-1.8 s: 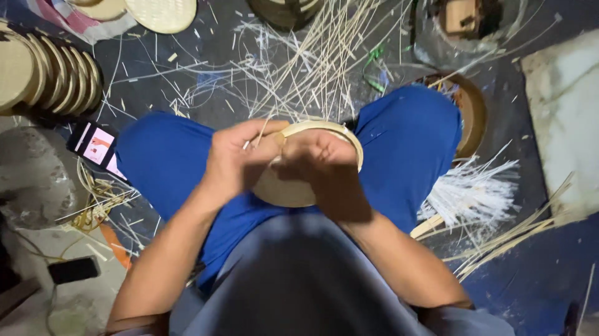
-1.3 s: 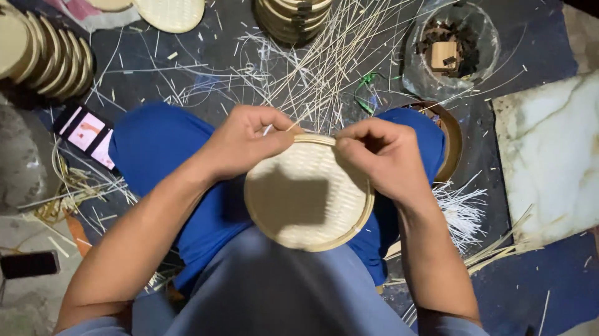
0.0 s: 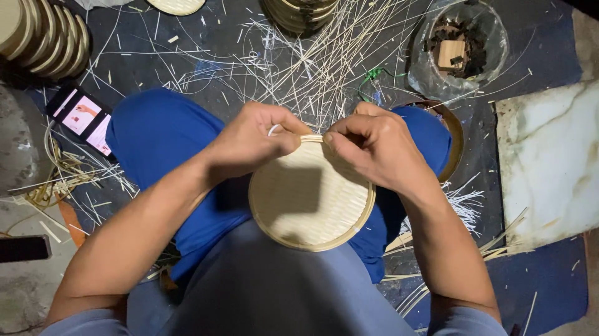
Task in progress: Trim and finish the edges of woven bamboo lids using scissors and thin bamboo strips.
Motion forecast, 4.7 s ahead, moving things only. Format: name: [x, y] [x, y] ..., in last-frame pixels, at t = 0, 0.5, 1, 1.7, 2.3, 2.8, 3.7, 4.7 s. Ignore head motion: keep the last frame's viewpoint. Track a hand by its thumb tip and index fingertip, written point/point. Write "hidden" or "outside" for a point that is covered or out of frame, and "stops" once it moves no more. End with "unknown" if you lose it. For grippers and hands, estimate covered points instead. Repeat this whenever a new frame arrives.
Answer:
round woven bamboo lid: [312, 193] [311, 194] [306, 192] [306, 191] [305, 194] [302, 195] [297, 179] [302, 184]
thin white binding strip: [274, 130] [279, 129] [281, 124] [277, 122] [277, 121] [286, 119] [379, 71] [308, 18]
left hand: [295, 143]/[310, 139] [299, 141]/[309, 141] [301, 139]/[311, 138] [309, 138]/[311, 137] [305, 139]/[305, 139] [308, 141]/[306, 142] [300, 126]/[296, 115] [304, 132]/[306, 133]
right hand: [330, 138]/[331, 133] [328, 137]/[328, 138] [329, 138]/[327, 134] [328, 140]/[324, 140] [327, 143]/[324, 146] [327, 115]/[320, 112] [492, 54]/[491, 52] [333, 74]/[334, 86]

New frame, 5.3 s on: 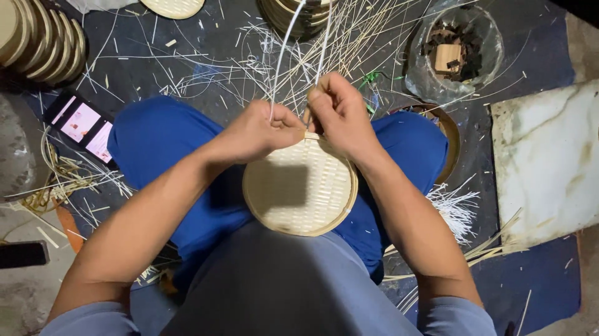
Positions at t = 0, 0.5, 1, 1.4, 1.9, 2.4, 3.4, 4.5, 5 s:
round woven bamboo lid: [300, 185] [297, 181] [286, 177] [291, 175] [294, 174] [294, 172] [302, 184] [296, 170] [293, 174]
thin white binding strip: [299, 11] [306, 22] [275, 22] [296, 25] [295, 46] [293, 154] [354, 127] [292, 130] [293, 131]
left hand: [301, 134]/[303, 136] [296, 132]/[300, 128] [288, 128]/[295, 123] [294, 129]/[299, 125] [290, 127]/[295, 122] [286, 123]/[289, 117] [303, 144]/[309, 135] [285, 129]/[292, 126] [292, 127]/[296, 121]
right hand: [311, 91]/[316, 100] [310, 112]/[313, 115] [299, 148]/[311, 154] [300, 162]/[313, 167] [302, 195]/[307, 191] [342, 252]/[353, 247] [326, 104]/[331, 106] [300, 173]/[310, 167] [310, 213]/[314, 203]

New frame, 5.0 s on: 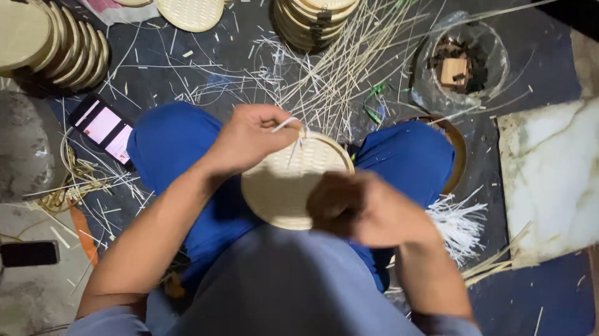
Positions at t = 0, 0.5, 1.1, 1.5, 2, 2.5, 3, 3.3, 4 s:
round woven bamboo lid: [298, 180] [305, 193] [297, 192] [291, 191] [291, 190] [295, 191] [302, 194] stops
thin white binding strip: [298, 138] [298, 138] [286, 143] [287, 144] [292, 147] [304, 144] [312, 153] [318, 151] [306, 145]
left hand: [296, 135]/[300, 130] [308, 150]/[297, 103] [303, 149]/[301, 129] [297, 145]/[297, 141] [297, 146]/[296, 139] [295, 149]/[300, 144] [304, 156]/[306, 147] [299, 160]/[308, 143] [302, 153]/[303, 145]
right hand: [315, 217]/[318, 208] [305, 122]/[303, 120] [342, 146]/[329, 131] [303, 160]/[305, 148] [307, 159]/[314, 160] [328, 157]/[323, 150] [321, 147]/[319, 148] [321, 146]/[321, 148] [313, 137]/[320, 137]

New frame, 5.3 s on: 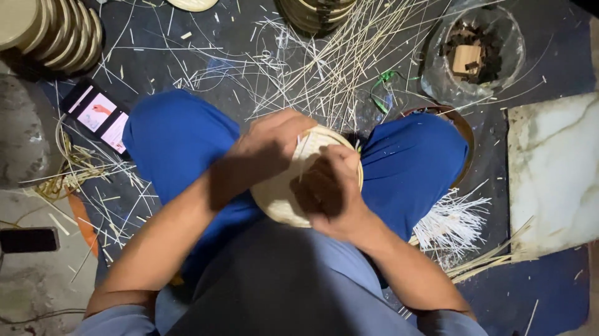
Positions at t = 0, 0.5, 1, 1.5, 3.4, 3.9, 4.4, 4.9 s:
round woven bamboo lid: [304, 177] [310, 185] [318, 188] [326, 192] [270, 157] [288, 159] [352, 128] [358, 130]
thin white binding strip: [302, 154] [318, 149] [337, 117] [359, 125] hidden hidden [325, 80] [343, 78]
large grey-handled scissors: hidden hidden hidden hidden [342, 191] [356, 190] [380, 189] [433, 188]
left hand: [304, 145]/[316, 128] [319, 141]/[321, 131] [329, 157]/[319, 132] [338, 167]/[343, 149] [253, 108]/[254, 102] [274, 105]/[276, 97] [329, 109]/[335, 83] [348, 125]/[356, 81]
right hand: [302, 184]/[318, 158] [333, 159]/[325, 139] [334, 135]/[329, 130] [345, 140]/[341, 146] [352, 208]/[356, 207] [346, 207]/[346, 209] [363, 262]/[372, 253] [431, 207]/[472, 189]

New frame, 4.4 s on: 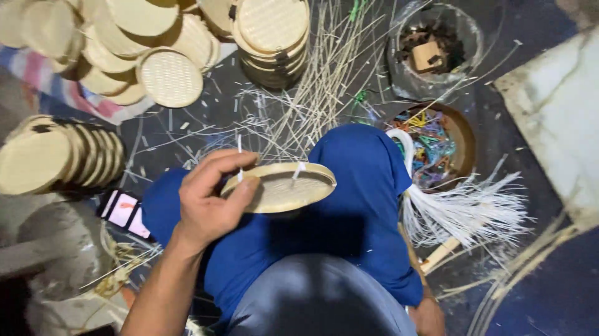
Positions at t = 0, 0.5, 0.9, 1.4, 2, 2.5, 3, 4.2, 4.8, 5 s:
round woven bamboo lid: [279, 187] [267, 192] [245, 202] [246, 225] [351, 132] [347, 130] [365, 116] [345, 111] [341, 107] [339, 108]
thin white binding strip: [240, 157] [241, 156] [229, 164] [241, 165] [256, 145] [266, 133] [327, 160] [309, 147] [313, 151] [322, 159]
large grey-handled scissors: [373, 221] [386, 216] [378, 220] [365, 225] [379, 253] [367, 232] [392, 228] [384, 228] [379, 236] [377, 237]
left hand: [253, 177]/[248, 157] [263, 189]/[248, 156] [251, 200]/[238, 165] [268, 221]/[241, 189] [289, 144]/[289, 130] [274, 159]/[276, 140] [323, 183]/[330, 168] [326, 183]/[328, 175] [322, 183]/[329, 169] [326, 180]/[327, 171]
right hand: [410, 298]/[417, 285] [402, 233]/[427, 206] [389, 240]/[408, 214] [394, 248]/[412, 211] [378, 276]/[390, 265] [376, 251]/[369, 258] [399, 250]/[387, 245] [389, 248]/[373, 242] [391, 265]/[366, 252] [391, 266]/[365, 253]

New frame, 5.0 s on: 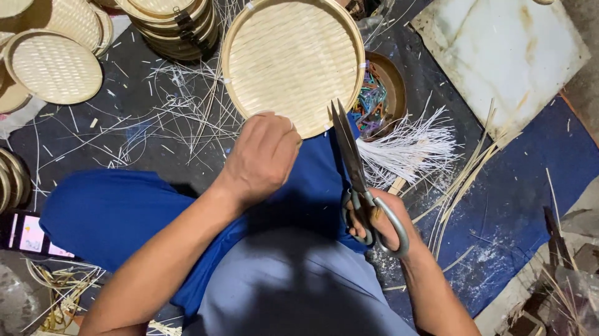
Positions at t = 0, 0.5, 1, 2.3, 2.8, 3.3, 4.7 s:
round woven bamboo lid: [293, 67] [284, 67] [282, 67] [228, 86] [128, 44] hidden hidden
large grey-handled scissors: [359, 189] [353, 209] [352, 210] [383, 162] hidden hidden hidden
left hand: [297, 147]/[297, 137] [291, 146]/[295, 136] [294, 145]/[293, 137] [188, 94]/[179, 72] [18, 32]/[32, 25] [124, 58]/[121, 97] [135, 147]/[108, 133]
right hand: [378, 213]/[350, 209] [382, 235]/[355, 236] [379, 232]/[358, 238] [367, 181]/[392, 157] unknown

